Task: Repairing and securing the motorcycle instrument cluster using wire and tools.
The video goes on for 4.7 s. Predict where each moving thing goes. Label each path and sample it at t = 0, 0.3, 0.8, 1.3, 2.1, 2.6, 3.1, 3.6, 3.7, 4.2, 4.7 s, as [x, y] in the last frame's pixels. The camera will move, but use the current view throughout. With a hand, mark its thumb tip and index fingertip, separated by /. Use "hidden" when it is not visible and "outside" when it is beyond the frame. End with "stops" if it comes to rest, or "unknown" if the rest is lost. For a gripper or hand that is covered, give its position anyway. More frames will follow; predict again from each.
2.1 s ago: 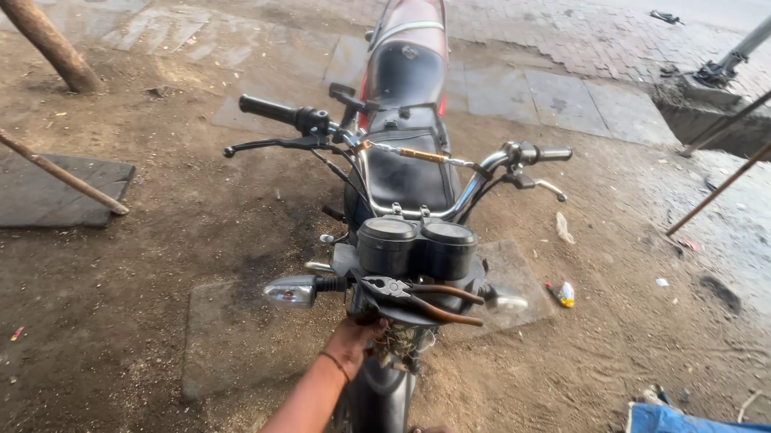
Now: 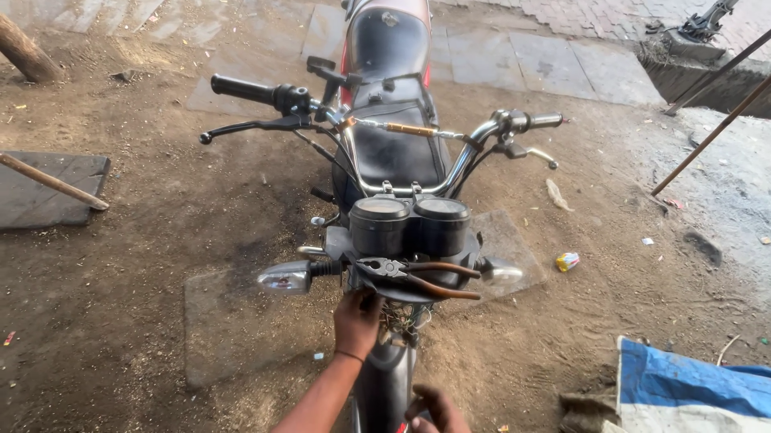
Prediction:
roll of black electrical tape: [417, 408] [418, 393] [407, 327] hidden hidden hidden hidden hidden hidden hidden hidden
bundle of colored wires: [396, 319] [393, 316] [390, 308] [378, 307] [392, 326] [383, 325] [388, 322] [385, 321] [383, 320] [390, 330] [385, 329]
left hand: [384, 296]/[375, 294] [376, 297]/[372, 298] [373, 301]/[372, 300] [372, 305]/[370, 297] [359, 317]/[356, 299] [371, 318]/[361, 304] [375, 321]/[374, 312] [365, 316]/[368, 302] stops
right hand: [414, 418]/[417, 388] [415, 406]/[412, 379] [408, 334]/[399, 324] [384, 302]/[391, 286] [417, 326]/[410, 331] [385, 341]/[388, 320] [372, 378]/[375, 343] [396, 323]/[399, 314] [391, 313]/[397, 300] [394, 300]/[388, 306] [390, 311]/[387, 301]

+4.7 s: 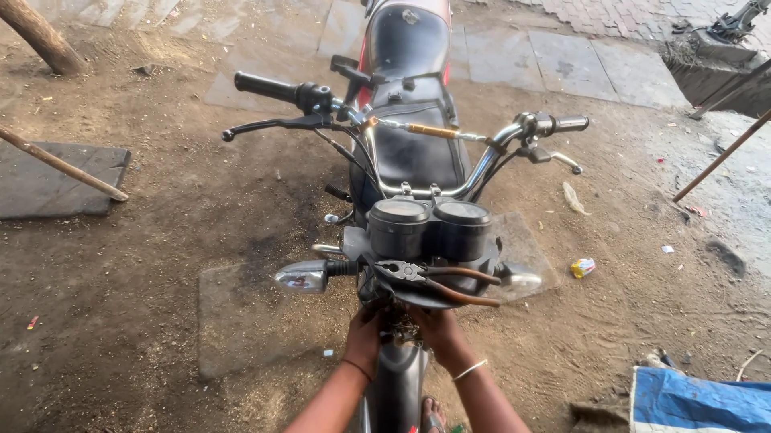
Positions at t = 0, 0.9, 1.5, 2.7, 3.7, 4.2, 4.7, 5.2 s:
roll of black electrical tape: hidden hidden [372, 322] [421, 323] [422, 330] [422, 332] [419, 326] [434, 328]
left hand: [382, 309]/[388, 299] [396, 311]/[395, 302] [382, 317]/[369, 310] [407, 291]/[399, 287] [403, 298]/[398, 275] [407, 299]/[403, 280] stops
right hand: [407, 306]/[404, 295] [403, 309]/[405, 304] [421, 307]/[421, 313] [413, 320]/[412, 313] [416, 302]/[415, 295] [415, 303]/[414, 302] [415, 295]/[408, 303] [424, 319]/[428, 307]

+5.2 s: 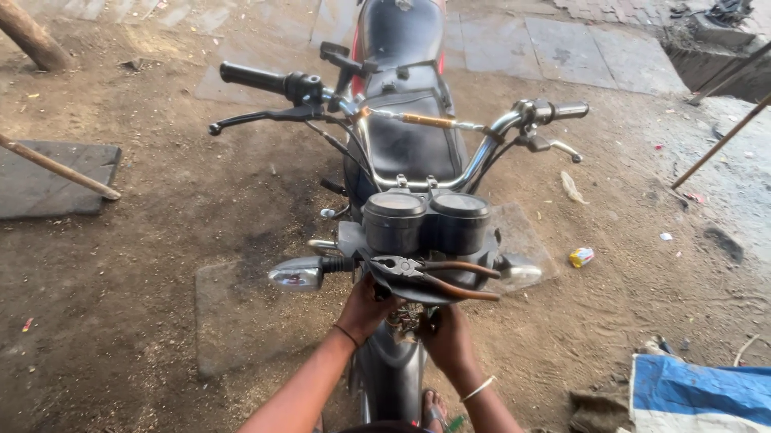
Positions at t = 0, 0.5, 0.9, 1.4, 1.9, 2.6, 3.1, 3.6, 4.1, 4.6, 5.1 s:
roll of black electrical tape: [430, 321] [425, 328] [421, 333] hidden hidden [418, 331] [421, 321] [423, 317] [435, 309] [427, 309] [420, 325]
right hand: [420, 313]/[424, 300] [411, 309]/[409, 291] [416, 303]/[411, 312] [409, 311]/[416, 292] [416, 309]/[417, 313] [420, 304]/[414, 305] [418, 309]/[423, 294] [419, 305]/[422, 297] [419, 310]/[419, 310] [414, 309]/[412, 305] [410, 303]/[410, 297]

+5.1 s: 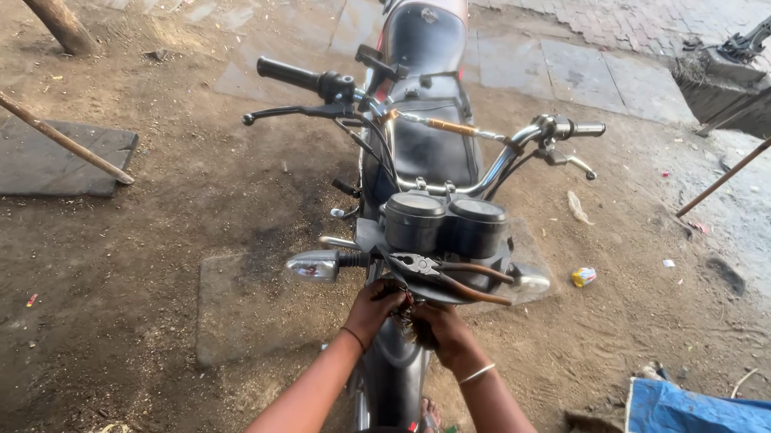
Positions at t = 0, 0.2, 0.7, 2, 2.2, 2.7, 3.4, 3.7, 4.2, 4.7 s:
roll of black electrical tape: [423, 331] [430, 313] [420, 327] [432, 337] [429, 335] [432, 328] [437, 320] [446, 326] [460, 335] [456, 338]
bundle of colored wires: [407, 316] [408, 319] [408, 319] [414, 323] [412, 323] [414, 327] [418, 329] [429, 327] [439, 334] [431, 331]
left hand: [400, 293]/[404, 288] [397, 293]/[403, 288] [416, 301]/[409, 286] [416, 305]/[410, 280] [417, 305]/[408, 279] [418, 310]/[408, 281] [422, 312]/[412, 282] [428, 307]/[419, 282] [431, 327]/[431, 300] [407, 322]/[410, 289]
right hand: [415, 308]/[414, 302] [417, 314]/[417, 305] [417, 319]/[421, 313] [434, 306]/[421, 310] [428, 305]/[418, 310] [424, 326]/[428, 315] [428, 318]/[424, 319] [439, 309]/[438, 313] [464, 303]/[452, 311] [450, 312]/[448, 314]

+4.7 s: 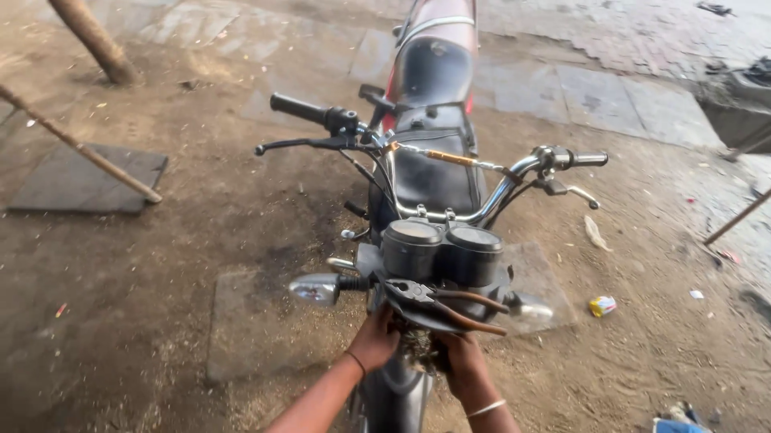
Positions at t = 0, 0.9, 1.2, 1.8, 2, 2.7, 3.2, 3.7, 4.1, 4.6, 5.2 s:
roll of black electrical tape: [440, 356] [374, 345] [354, 341] [369, 339] [369, 354] [369, 345] [388, 345] [412, 360] [432, 372] [459, 388] [477, 329]
left hand: [393, 332]/[402, 299] [385, 306]/[391, 301] [362, 346]/[367, 331] [385, 337]/[391, 341] [385, 353]/[394, 353] [381, 347]/[384, 342] [399, 347]/[400, 339] [407, 354]/[410, 349] [413, 348]/[417, 339] [422, 340]/[431, 329] [420, 341]/[419, 335]
right hand: [437, 328]/[434, 330] [423, 313]/[420, 313] [411, 311]/[415, 309] [446, 340]/[442, 333] [441, 356]/[440, 344] [441, 318]/[439, 316] [418, 341]/[420, 332] [418, 351]/[416, 335] [441, 343]/[432, 340] [460, 357]/[446, 357] [468, 355]/[492, 308]

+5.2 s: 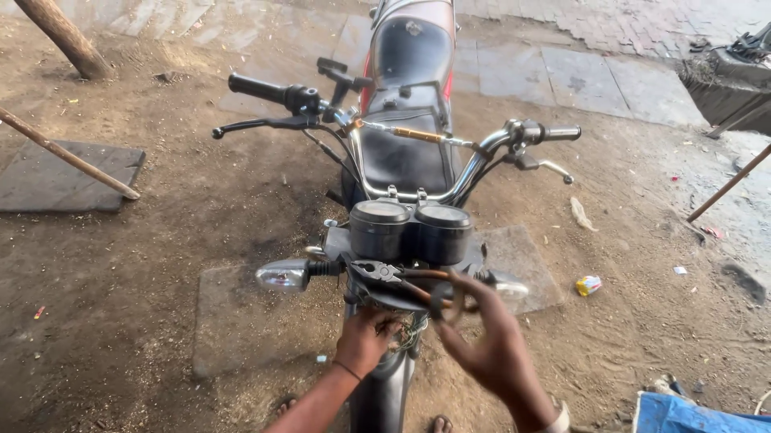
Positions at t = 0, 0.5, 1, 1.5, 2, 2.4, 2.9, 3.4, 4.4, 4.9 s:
pliers with orange-brown handles: [413, 283] [413, 283] [412, 280] [432, 316] [455, 369] [440, 364] [437, 354] [434, 351] [429, 350] [432, 359]
roll of black electrical tape: [443, 301] [414, 257] [407, 258] stops
bundle of colored wires: [404, 330] [404, 324] [402, 328] [400, 328] [416, 313] [418, 318] [421, 311] [419, 311] [417, 317] [422, 319]
left hand: [398, 324]/[397, 319] [399, 324]/[397, 317] [394, 314]/[396, 311] [397, 317]/[399, 312] [423, 316]/[422, 311] [428, 317]/[427, 316] [430, 311]/[430, 308] [415, 312]/[424, 304] [436, 351]/[425, 311] [433, 350]/[420, 324]
right hand: [440, 328]/[457, 279] [410, 278]/[422, 248] [448, 305]/[445, 294] [463, 349]/[456, 333] [442, 412]/[447, 370] [430, 413]/[430, 366] [423, 395]/[415, 368] [424, 393]/[421, 358] [419, 400]/[421, 392] [418, 407]/[415, 393]

